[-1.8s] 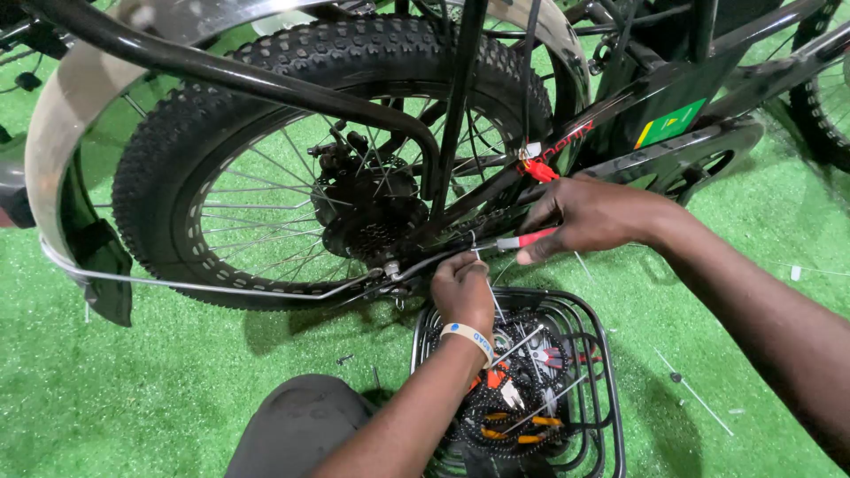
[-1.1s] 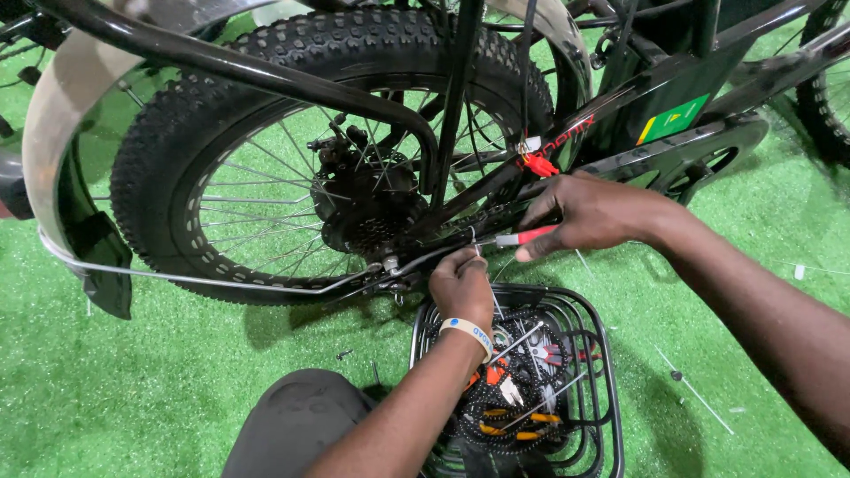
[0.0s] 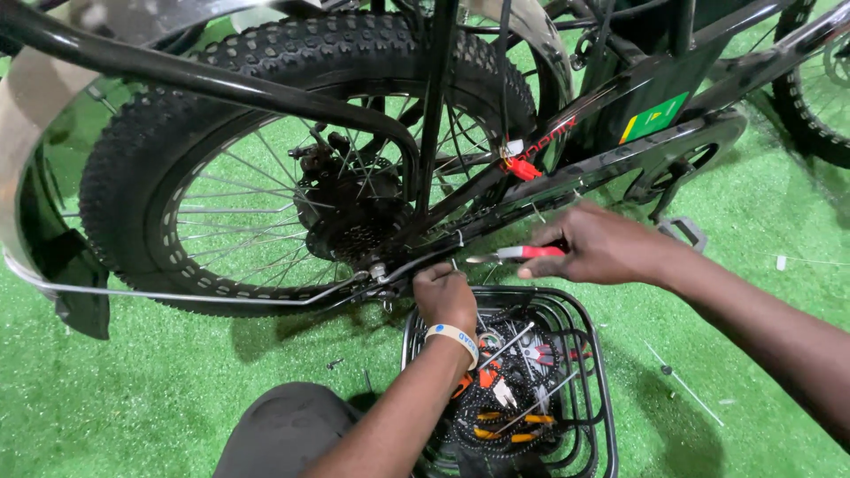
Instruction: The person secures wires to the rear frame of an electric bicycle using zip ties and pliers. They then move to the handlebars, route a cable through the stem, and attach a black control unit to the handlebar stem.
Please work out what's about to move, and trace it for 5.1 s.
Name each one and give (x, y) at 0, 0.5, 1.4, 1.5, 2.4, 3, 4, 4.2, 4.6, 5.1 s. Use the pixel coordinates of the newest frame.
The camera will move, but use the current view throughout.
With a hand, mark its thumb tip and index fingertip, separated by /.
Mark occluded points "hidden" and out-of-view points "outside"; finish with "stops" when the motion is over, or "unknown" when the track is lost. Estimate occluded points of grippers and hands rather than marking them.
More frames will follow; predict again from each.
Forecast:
red-handled cutting pliers: (521, 252) (616, 233) (602, 230) (602, 230) (662, 276) (700, 267) (630, 234) (630, 234) (643, 233) (651, 260)
white zip tie tail: (539, 215) (539, 215) (574, 274) (574, 273) hidden hidden hidden hidden hidden hidden
left hand: (456, 275)/(449, 267) (552, 266)/(547, 256) (559, 268)/(552, 247) (560, 267)/(554, 245) (511, 354)/(505, 321) (574, 305)/(571, 267) (583, 302)/(579, 290) (579, 301)/(579, 289) (590, 324)/(571, 307) (588, 316)/(569, 301)
right hand: (530, 276)/(525, 259) (620, 254)/(617, 240) (609, 247)/(606, 235) (609, 250)/(605, 238) (662, 300)/(677, 276) (699, 289)/(713, 265) (638, 252)/(661, 230) (644, 227)/(662, 227) (667, 213)/(679, 220) (653, 276)/(688, 262)

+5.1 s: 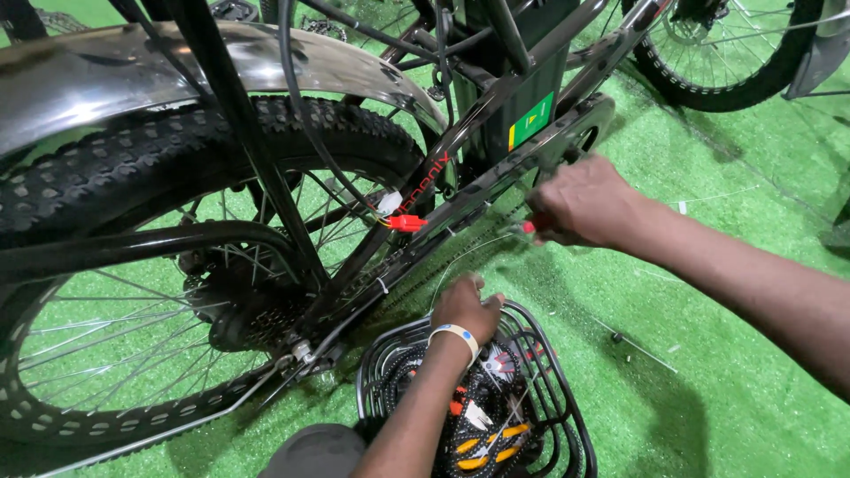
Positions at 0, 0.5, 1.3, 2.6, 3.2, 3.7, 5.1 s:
red-handled cutting pliers: (529, 227) (515, 246) hidden hidden hidden hidden hidden
left hand: (498, 298)/(481, 288) (461, 240)/(460, 228) (414, 225)/(359, 190) unknown
right hand: (535, 240)/(558, 217) (513, 280)/(517, 275) (445, 295)/(444, 292) unknown

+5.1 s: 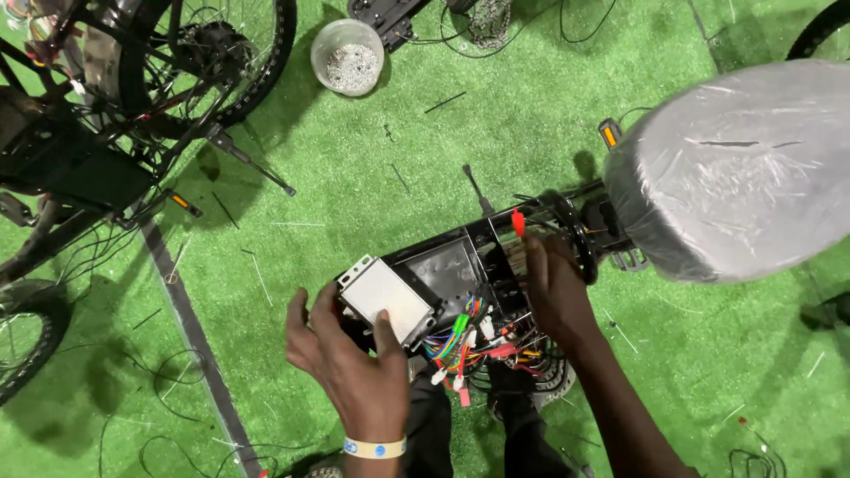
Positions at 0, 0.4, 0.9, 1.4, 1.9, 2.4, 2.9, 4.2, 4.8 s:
black cable with red and white connectors: (518, 223) (504, 230) (477, 249) (489, 237) (511, 252) (489, 267) (469, 280) (468, 287) (600, 359)
silver controller box with wires: (388, 300) (393, 286) (393, 286) (393, 286) (393, 286) (393, 286) (387, 262) (401, 244) (401, 244)
left hand: (380, 325)/(336, 287) (496, 303)/(488, 308) (465, 287)/(466, 279) (467, 285)/(470, 267) (460, 275)/(461, 255) (469, 307)/(483, 305) (482, 294)/(465, 270) (477, 291)/(479, 280) (430, 369)/(436, 366)
right hand: (534, 247)/(521, 245) (521, 237)/(527, 245) (499, 259)/(503, 266) (499, 245)/(489, 235) (529, 269)/(515, 262) (509, 269)/(497, 257) (496, 264)/(482, 253) (488, 302)/(477, 283) (593, 378)/(561, 378)

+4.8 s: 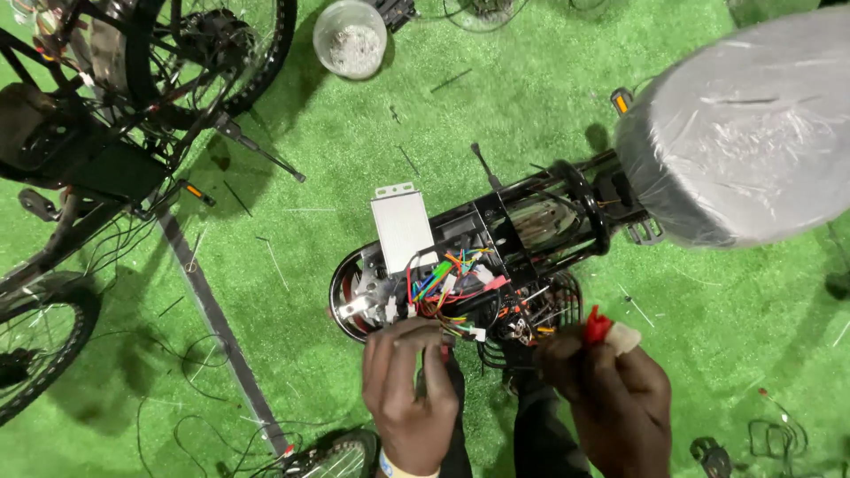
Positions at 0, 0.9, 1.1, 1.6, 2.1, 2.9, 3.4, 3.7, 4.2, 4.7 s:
black cable with red and white connectors: (602, 328) (514, 360) (521, 333) (500, 354) (531, 419) (490, 372) (468, 346) stops
black zip tie: hidden hidden hidden hidden (551, 394) (593, 413) (613, 422) (704, 432) (841, 397) (707, 343)
left hand: (432, 344)/(437, 340) (426, 375)/(429, 357) (433, 360)/(435, 347) (464, 371)/(461, 357) (510, 356)/(505, 340) (482, 362)/(469, 370) (519, 413)/(516, 403) (692, 377)/(706, 355) (763, 231)/(801, 102) (719, 275)/(774, 251)
right hand: (594, 346)/(562, 347) (486, 384)/(496, 353) (543, 350)/(525, 342) (518, 395)/(519, 370) (532, 389)/(529, 365) (558, 391)/(556, 374) (603, 411)/(595, 400) (695, 423)/(682, 403) (832, 383)/(800, 358) (698, 331)/(685, 325)

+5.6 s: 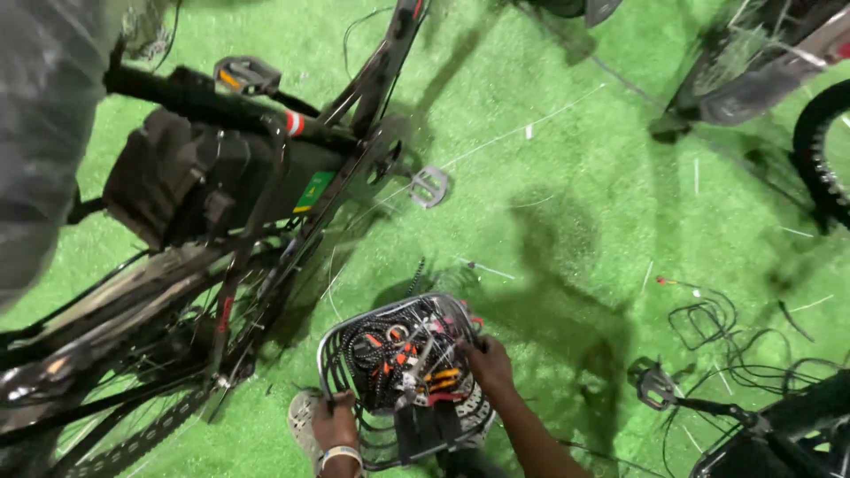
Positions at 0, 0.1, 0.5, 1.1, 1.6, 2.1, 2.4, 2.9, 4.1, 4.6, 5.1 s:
black wire basket of tools: (405, 378) (429, 374) (516, 327) (532, 194) (546, 153) (535, 183) stops
left hand: (345, 398)/(347, 396) (363, 390)/(363, 389) (450, 323)/(442, 323) (500, 168)/(459, 178) (538, 144)/(485, 156) outside outside outside outside outside outside
right hand: (461, 344)/(465, 353) (492, 354)/(491, 357) (599, 334)/(599, 345) (593, 177)/(604, 187) (612, 134)/(614, 146) outside outside outside outside unknown

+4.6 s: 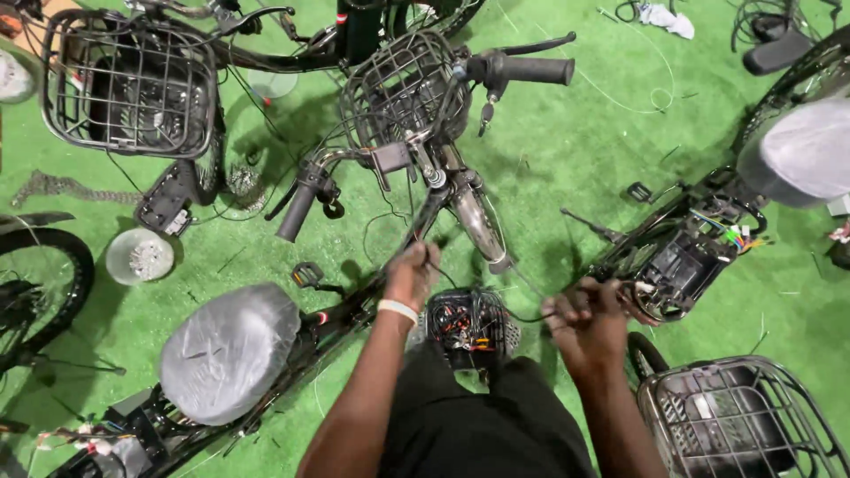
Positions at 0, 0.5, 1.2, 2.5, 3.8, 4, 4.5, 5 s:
thin black handlebar cable: (485, 305) (446, 286) (468, 281) (492, 295) (400, 296) (402, 293) (457, 276) (477, 287)
left hand: (422, 248)/(423, 242) (427, 274)/(443, 275) (321, 258)/(336, 260) (378, 233)/(388, 267) (282, 241)/(303, 267) (235, 255)/(255, 272) (436, 283)/(443, 298) (415, 264)/(429, 265)
right hand: (617, 272)/(589, 280) (457, 314)/(469, 315) (618, 292)/(624, 309) (605, 264)/(593, 275) (457, 319)/(457, 305) (505, 314)/(516, 306) (459, 282)/(461, 297) (490, 265)/(489, 251)

